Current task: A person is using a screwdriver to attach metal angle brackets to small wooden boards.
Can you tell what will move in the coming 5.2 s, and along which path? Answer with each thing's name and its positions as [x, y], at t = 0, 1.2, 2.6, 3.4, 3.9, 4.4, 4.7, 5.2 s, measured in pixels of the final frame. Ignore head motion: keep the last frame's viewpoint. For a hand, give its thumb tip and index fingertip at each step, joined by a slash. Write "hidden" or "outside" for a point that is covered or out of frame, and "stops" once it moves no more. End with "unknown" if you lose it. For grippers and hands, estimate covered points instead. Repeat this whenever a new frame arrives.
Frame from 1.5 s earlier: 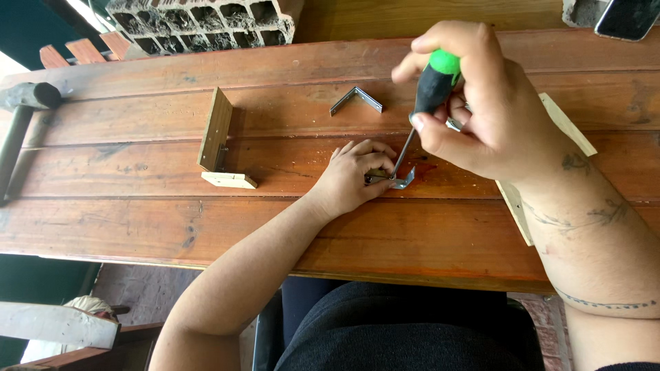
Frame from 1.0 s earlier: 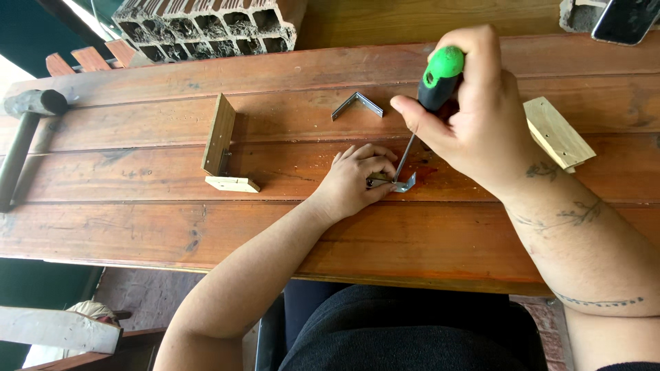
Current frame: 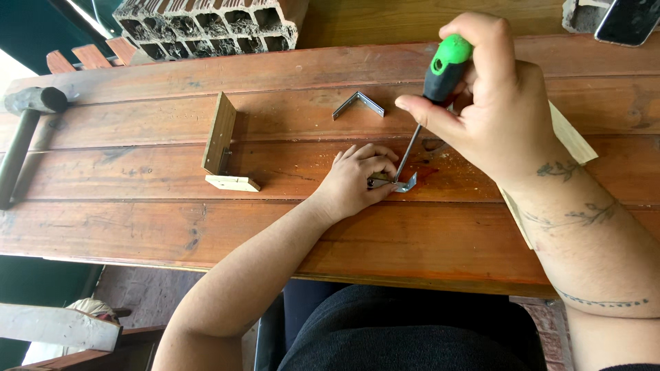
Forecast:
green and black screwdriver: [429, 103] [427, 116] [432, 106] [419, 131] [420, 123] [432, 125] [435, 122] [418, 130]
small wooden block with metal angle bracket: [390, 183] [390, 184] [388, 185] [390, 197] [391, 194] stops
left hand: [395, 187]/[391, 182] [388, 195]/[390, 182] [388, 194]/[385, 178] [390, 211]/[394, 192] [390, 206]/[393, 189] [390, 207]/[393, 190] [390, 212]/[389, 193] [386, 210]/[376, 195]
right hand: [403, 106]/[450, 41] [434, 110]/[433, 48] [398, 103]/[440, 32] [411, 144]/[418, 71] [407, 135]/[411, 64] [413, 144]/[444, 68] [410, 109]/[441, 67] [391, 135]/[431, 87]

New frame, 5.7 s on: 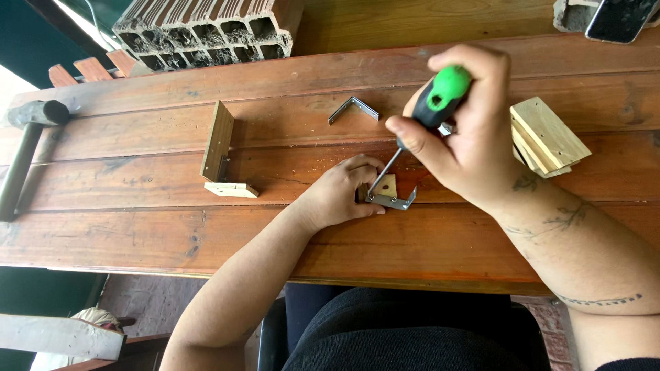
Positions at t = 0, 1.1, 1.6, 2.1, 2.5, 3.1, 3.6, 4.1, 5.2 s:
green and black screwdriver: [411, 132] [378, 138] [377, 128] [382, 134] [376, 146] [455, 100] [430, 129] [411, 149] [412, 145]
small wooden block with metal angle bracket: [386, 191] [384, 192] [384, 192] [383, 191] [384, 193] [382, 189] [364, 168] stops
left hand: [383, 214]/[373, 193] [382, 213]/[372, 194] [383, 213]/[384, 181] [382, 212]/[375, 191] [381, 211]/[381, 182] [379, 210]/[370, 187] [363, 183]/[373, 152] [359, 186]/[378, 145] [363, 191]/[373, 149]
right hand: [390, 120]/[436, 72] [360, 143]/[359, 88] [357, 137]/[359, 67] [349, 133]/[374, 99] [371, 155]/[357, 114] [460, 80]/[493, 38] [447, 157]/[442, 160] [425, 186]/[416, 169] [392, 198]/[390, 180]

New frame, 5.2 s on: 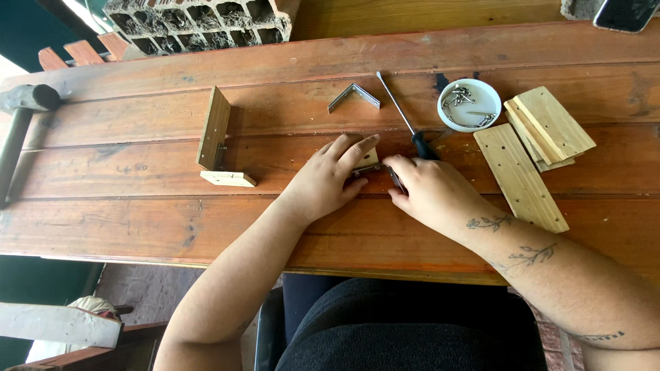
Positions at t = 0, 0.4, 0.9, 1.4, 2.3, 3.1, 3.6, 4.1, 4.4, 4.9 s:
small wooden block with metal angle bracket: [368, 162] [370, 161] [369, 160] [367, 157] [366, 156] [342, 145] [369, 159] [387, 162] [408, 151] [429, 137]
long wooden board with drilled holes: [519, 177] [519, 177] [519, 177] [519, 177] [512, 167] [375, 181] [375, 188] [375, 188] [372, 176] [376, 180]
left hand: [365, 182]/[376, 139] [354, 174]/[380, 144] [355, 164]/[378, 136] [354, 158]/[364, 139] [355, 156]/[359, 137] [355, 149]/[352, 138] [373, 162]/[366, 144] [368, 158]/[362, 142] [342, 182]/[374, 153] [364, 201]/[372, 157]
right hand: [394, 189]/[392, 170] [398, 184]/[392, 167] [388, 189]/[386, 165] [495, 131]/[488, 132] [521, 173]/[516, 140] [394, 164]/[383, 151] [369, 181]/[373, 140] [381, 174]/[379, 154] [401, 162]/[402, 140] [418, 144]/[422, 127]

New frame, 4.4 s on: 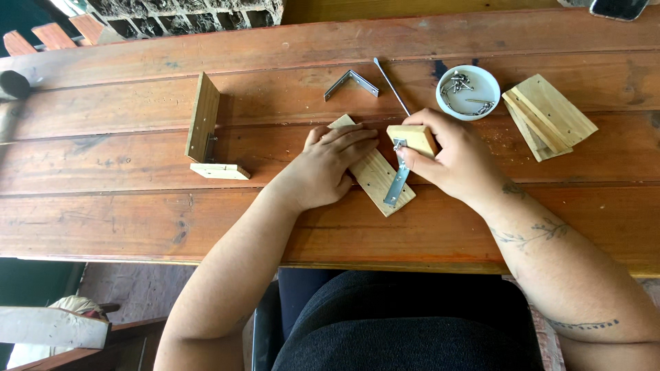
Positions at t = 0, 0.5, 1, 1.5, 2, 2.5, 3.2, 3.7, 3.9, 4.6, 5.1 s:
small wooden block with metal angle bracket: [410, 140] [432, 125] [443, 115] [431, 129] [419, 132] [418, 137] [426, 156] [430, 152] [429, 157] stops
long wooden board with drilled holes: [371, 167] [375, 170] [372, 155] [364, 172] [367, 174] [366, 174] [363, 181] stops
left hand: [341, 174]/[373, 143] [364, 192]/[371, 147] [368, 184]/[363, 138] [355, 199]/[356, 156] [359, 200]/[356, 161] [358, 202]/[356, 159] [367, 201]/[371, 158] [376, 178]/[378, 166] [377, 175]/[380, 166] [383, 202]/[379, 170] [385, 203]/[380, 171]
right hand: [403, 151]/[404, 129] [421, 133]/[425, 115] [429, 122]/[441, 103] [419, 139]/[431, 116] [409, 139]/[409, 111] [402, 145]/[408, 117] [404, 175]/[409, 141] [402, 177]/[408, 139] [412, 179]/[404, 143] [423, 183]/[409, 144] [426, 187]/[411, 147]

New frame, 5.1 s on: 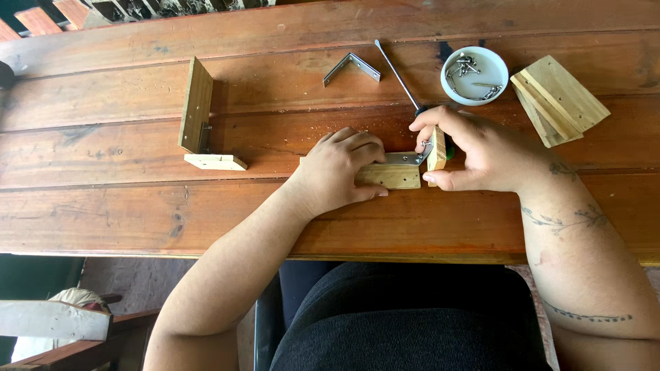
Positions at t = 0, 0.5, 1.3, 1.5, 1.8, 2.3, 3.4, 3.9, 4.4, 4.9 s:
small metal screw: hidden hidden hidden hidden hidden hidden hidden [452, 76] [432, 78] hidden
left hand: [387, 194]/[382, 161] [382, 171]/[381, 155] [374, 162]/[377, 157] stops
right hand: [431, 177]/[416, 135] [436, 175]/[417, 133] [434, 175]/[415, 132] [434, 175]/[416, 131] [435, 175]/[414, 131] [434, 178]/[414, 130] [463, 66]/[449, 76] [465, 78]/[455, 85] [434, 83]/[433, 76] [396, 145]/[400, 154]

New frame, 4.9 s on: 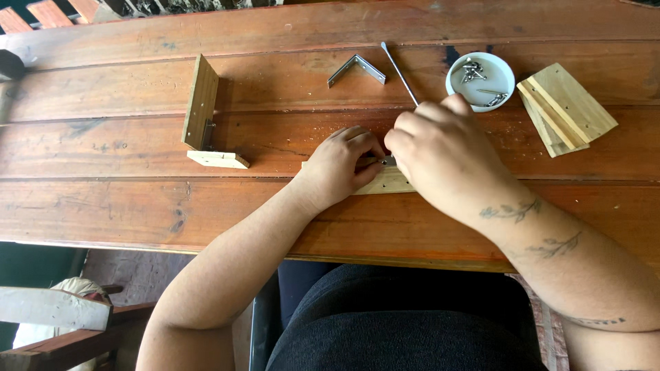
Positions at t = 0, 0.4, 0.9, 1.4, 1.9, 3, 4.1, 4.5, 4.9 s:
green and black screwdriver: [416, 103] [416, 103] [416, 103] [416, 103] [416, 103] [491, 49] [417, 86] [411, 90] [406, 93]
left hand: [378, 163]/[379, 157] [371, 161]/[370, 155] [369, 160]/[369, 158] [369, 161]/[365, 157] [374, 162]/[375, 160] stops
right hand: [400, 147]/[405, 157] [393, 150]/[394, 167] [397, 149]/[393, 165] [386, 149]/[392, 167] [458, 151]/[448, 145] outside [378, 70]/[471, 21] [365, 77]/[460, 26] [361, 80]/[450, 22]

